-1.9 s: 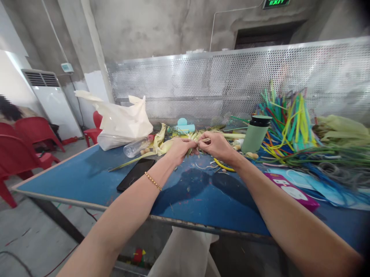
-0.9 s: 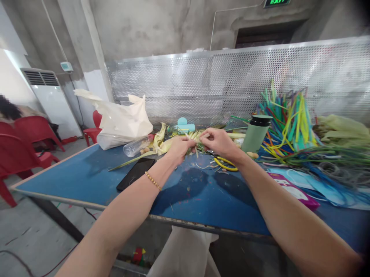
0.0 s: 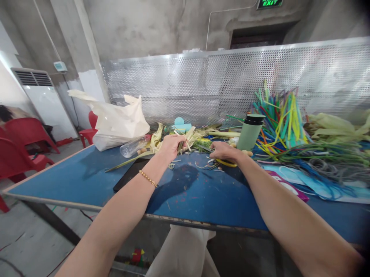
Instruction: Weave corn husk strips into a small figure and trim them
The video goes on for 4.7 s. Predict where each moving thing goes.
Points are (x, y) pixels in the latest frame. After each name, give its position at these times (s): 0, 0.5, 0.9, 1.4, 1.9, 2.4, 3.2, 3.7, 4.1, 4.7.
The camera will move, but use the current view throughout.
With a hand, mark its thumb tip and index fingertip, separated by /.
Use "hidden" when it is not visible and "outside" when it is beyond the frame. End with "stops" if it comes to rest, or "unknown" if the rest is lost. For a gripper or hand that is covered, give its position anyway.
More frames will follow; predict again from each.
thin corn husk tying strip: hidden hidden hidden hidden (200, 164) (195, 159) (194, 154) (195, 149) (194, 148) (187, 148)
left hand: (187, 139)/(185, 139) (187, 139)/(186, 138) (187, 139)/(185, 139) (188, 139)/(186, 139) (187, 139)/(184, 139) (186, 140)/(185, 139) (186, 141)/(183, 140) (192, 146)/(191, 144) (190, 145)/(187, 143) (186, 148)/(184, 149)
right hand: (213, 155)/(211, 152) (219, 151)/(216, 152) (215, 156)/(212, 156) (208, 138)/(209, 139) (199, 144)/(196, 143) (195, 161)/(194, 162) (196, 156)/(197, 158) (197, 146)/(198, 147) (199, 145)/(199, 148) (192, 150)/(192, 152)

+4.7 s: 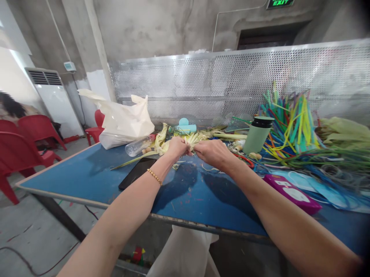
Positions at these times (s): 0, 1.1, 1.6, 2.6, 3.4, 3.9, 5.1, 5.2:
small woven corn husk figure: (190, 144) (198, 143) (197, 143) (195, 143) (197, 147) (208, 153) (197, 141) (198, 142)
left hand: (191, 149)/(189, 150) (202, 146)/(199, 141) (201, 143)/(197, 143) (196, 142)/(195, 142) (198, 152)/(197, 156) (212, 158)/(209, 156) (201, 142)/(197, 142) (202, 143)/(198, 142)
right hand: (197, 151)/(197, 154) (198, 144)/(201, 148) (200, 144)/(200, 148) (201, 144)/(201, 149) (203, 145)/(202, 147) (210, 150)/(211, 152) (197, 142)/(198, 147) (198, 143)/(200, 147)

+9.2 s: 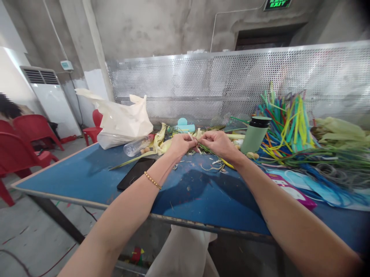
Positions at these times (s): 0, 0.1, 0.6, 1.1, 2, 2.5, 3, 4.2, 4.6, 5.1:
small woven corn husk figure: (197, 140) (197, 139) (196, 138) (196, 137) (193, 141) (201, 146) (200, 141) (192, 138) stops
left hand: (200, 142)/(198, 145) (199, 142)/(197, 144) (201, 140)/(197, 140) (199, 140)/(197, 140) (190, 143)/(191, 146) (201, 152)/(202, 156) unknown
right hand: (198, 139)/(201, 145) (197, 139)/(200, 145) (199, 140)/(198, 143) (200, 141)/(199, 144) (198, 144)/(196, 147) (204, 141)/(202, 143) (199, 145)/(202, 148) (199, 141)/(191, 144) (199, 142)/(192, 145) (199, 143)/(196, 145)

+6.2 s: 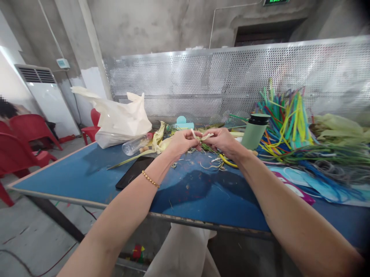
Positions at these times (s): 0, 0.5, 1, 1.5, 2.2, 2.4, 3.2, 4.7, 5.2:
small woven corn husk figure: (200, 138) (196, 136) (192, 138) (194, 137) (195, 137) (195, 137) (195, 136) (195, 135) (188, 135)
left hand: (202, 142)/(202, 137) (198, 138)/(195, 137) (193, 140)/(192, 139) (196, 141)/(192, 139) (199, 139)/(195, 139) (200, 139)/(195, 139) (200, 136)/(195, 137) (200, 137)/(195, 137) (193, 138)/(189, 137)
right hand: (199, 140)/(202, 142) (198, 141)/(201, 144) (197, 140)/(196, 144) (201, 136)/(199, 135) (196, 141)/(195, 142) (197, 142)/(196, 143) (198, 141)/(197, 141) (195, 140)/(197, 141) (235, 154)/(234, 155)

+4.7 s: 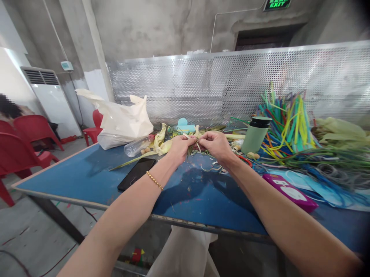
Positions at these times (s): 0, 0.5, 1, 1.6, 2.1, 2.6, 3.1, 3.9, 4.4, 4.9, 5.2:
small woven corn husk figure: (197, 137) (189, 138) (186, 135) (182, 134) (176, 134) (183, 133) (183, 133) (197, 142) (198, 142) stops
scissors with red and yellow handles: (241, 159) (241, 159) (230, 158) (226, 142) (213, 153) (211, 153) (211, 154) (220, 168) stops
left hand: (202, 139)/(197, 140) (195, 140)/(190, 139) (190, 138)/(187, 136) (186, 136)/(184, 135) (179, 136)/(178, 135) (185, 135)/(184, 135) (187, 135)/(184, 134) (199, 143)/(197, 140) (200, 144)/(197, 142) (205, 146)/(200, 146) (201, 146)/(202, 145)
right hand: (197, 142)/(199, 143) (237, 157)/(236, 157) (230, 162)/(227, 160) (219, 137)/(222, 146) (212, 138)/(211, 163) (206, 140)/(204, 158) (202, 142)/(209, 158) (200, 150)/(195, 147) (203, 147)/(207, 147) (204, 145)/(205, 147) (206, 143)/(204, 147)

